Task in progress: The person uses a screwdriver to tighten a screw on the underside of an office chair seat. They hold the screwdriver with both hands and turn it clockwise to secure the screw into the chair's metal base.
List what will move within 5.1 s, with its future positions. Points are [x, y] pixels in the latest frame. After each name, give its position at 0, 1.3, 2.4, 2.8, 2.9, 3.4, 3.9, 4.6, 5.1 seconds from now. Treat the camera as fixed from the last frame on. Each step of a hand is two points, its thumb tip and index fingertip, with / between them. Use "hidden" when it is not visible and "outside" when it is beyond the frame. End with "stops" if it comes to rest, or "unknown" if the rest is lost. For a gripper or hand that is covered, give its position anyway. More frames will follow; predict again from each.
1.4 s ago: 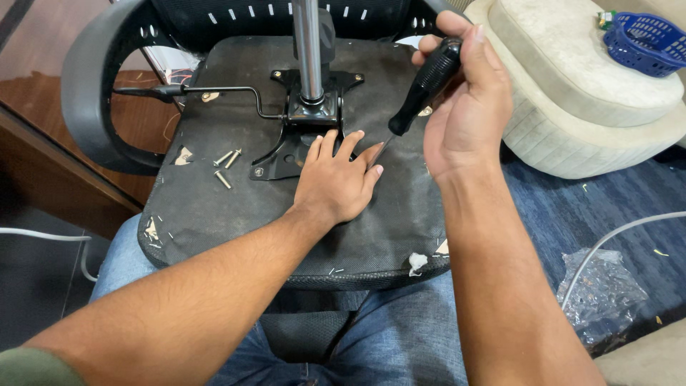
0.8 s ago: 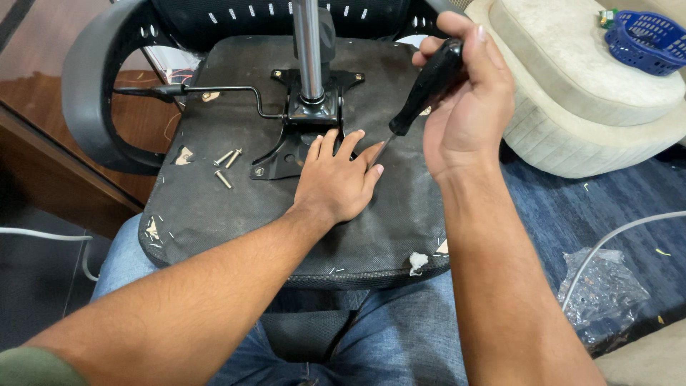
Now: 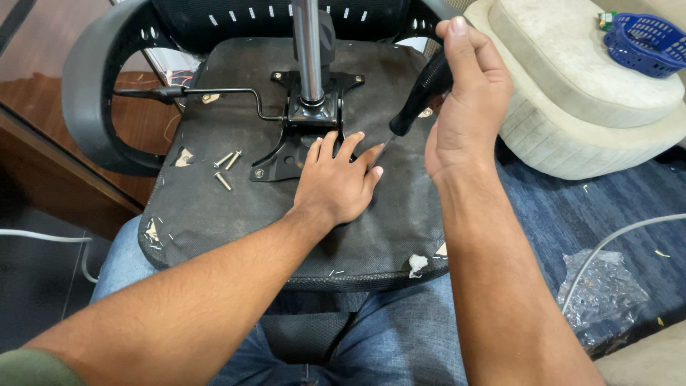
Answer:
right hand: [465, 26]/[439, 35] [445, 31]/[430, 25] [442, 29]/[433, 27] [464, 34]/[440, 26] [447, 26]/[437, 24] [471, 33]/[437, 32] [479, 36]/[445, 32] [456, 24]/[437, 25] [479, 27]/[440, 25]

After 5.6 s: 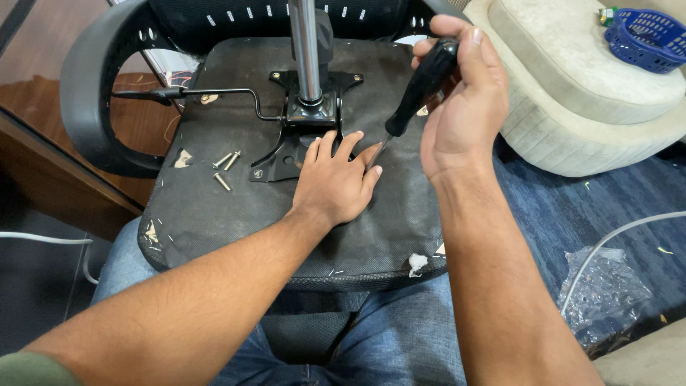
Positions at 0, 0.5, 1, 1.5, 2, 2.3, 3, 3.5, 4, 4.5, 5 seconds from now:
right hand: [479, 29]/[439, 24] [475, 25]/[439, 28] [466, 26]/[432, 26] [463, 27]/[432, 29] [463, 23]/[428, 27] [483, 27]/[443, 23] [446, 28]/[426, 28] [471, 28]/[437, 26] [475, 30]/[431, 29] [487, 25]/[442, 27] [480, 28]/[443, 29]

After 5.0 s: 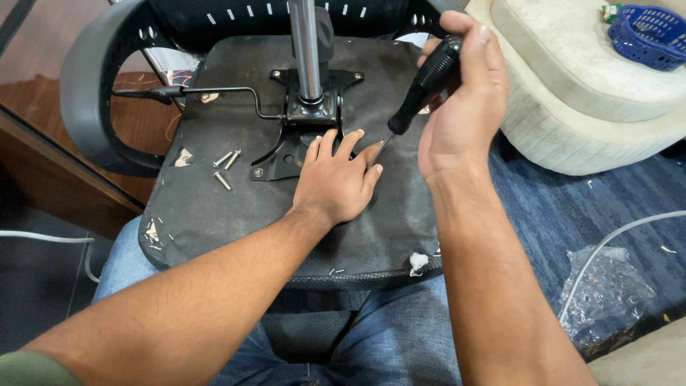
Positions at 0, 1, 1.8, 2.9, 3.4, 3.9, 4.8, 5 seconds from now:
black-handled screwdriver: [417, 96] [415, 96] [412, 95] [405, 95] [408, 104] [397, 103] [377, 95] [386, 99]
left hand: [377, 169]/[376, 143] [378, 168]/[377, 143] [379, 169]/[376, 143] [371, 176]/[373, 160] [373, 174]/[367, 161] [372, 172]/[368, 154] stops
right hand: [483, 26]/[445, 27] [457, 26]/[433, 27] [477, 25]/[437, 25] [460, 31]/[428, 17] [400, 48]/[419, 17] [378, 54]/[416, 11] [365, 62]/[386, 38] [378, 60]/[400, 33]

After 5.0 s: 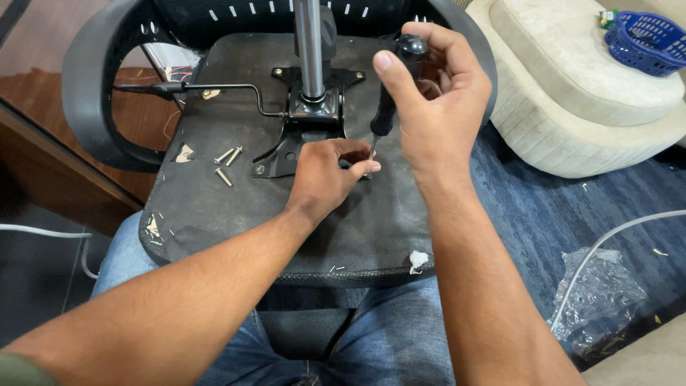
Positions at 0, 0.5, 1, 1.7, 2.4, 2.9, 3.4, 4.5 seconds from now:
black-handled screwdriver: [390, 98] [403, 108] [409, 112] [412, 111] [403, 107] [408, 98] [410, 108] [411, 103]
right hand: [383, 58]/[405, 33] [396, 52]/[411, 30] [401, 48]/[444, 26] [409, 51]/[430, 30] [404, 48]/[439, 59] [430, 41]/[426, 28] [402, 50]/[422, 29] [413, 47]/[435, 15]

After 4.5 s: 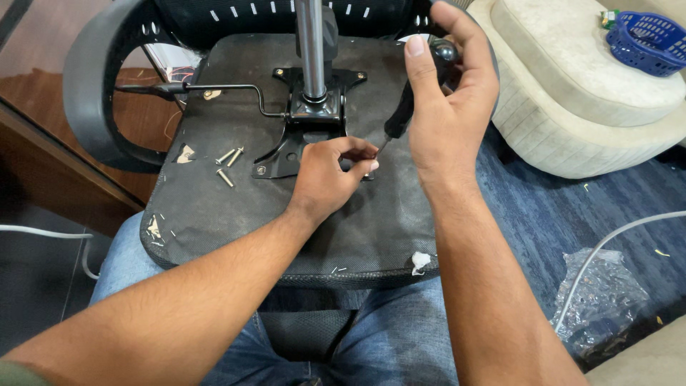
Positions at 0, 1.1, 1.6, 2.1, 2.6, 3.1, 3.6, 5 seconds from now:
black-handled screwdriver: [409, 102] [397, 92] [398, 88] [401, 89] stops
right hand: [411, 46]/[433, 13] [401, 42]/[416, 13] [429, 37]/[420, 7] [421, 42]/[430, 5] [409, 42]/[419, 17] [445, 38]/[431, 11] [424, 39]/[431, 10] [421, 36]/[422, 16]

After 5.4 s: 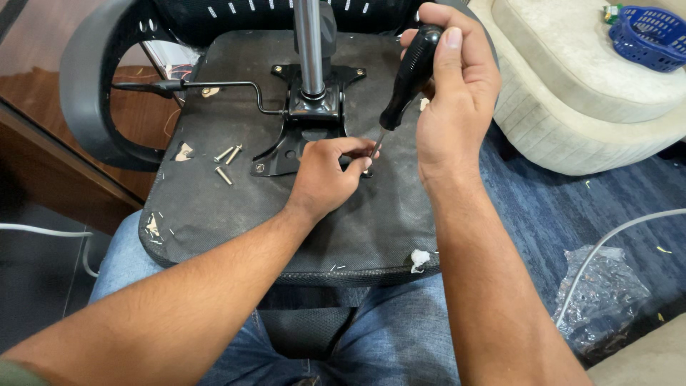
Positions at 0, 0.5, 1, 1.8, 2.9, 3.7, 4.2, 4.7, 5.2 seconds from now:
left hand: [369, 157]/[376, 145] [369, 158]/[373, 147] [369, 156]/[376, 145] [365, 158]/[375, 147] [362, 158]/[371, 148] [365, 174]/[370, 154] [363, 174]/[367, 161] stops
right hand: [453, 30]/[426, 11] [428, 34]/[422, 13] [440, 30]/[420, 13] [448, 29]/[426, 18] [442, 34]/[420, 19] [448, 32]/[426, 14] [449, 33]/[428, 12] [409, 45]/[425, 9] [448, 41]/[431, 14]

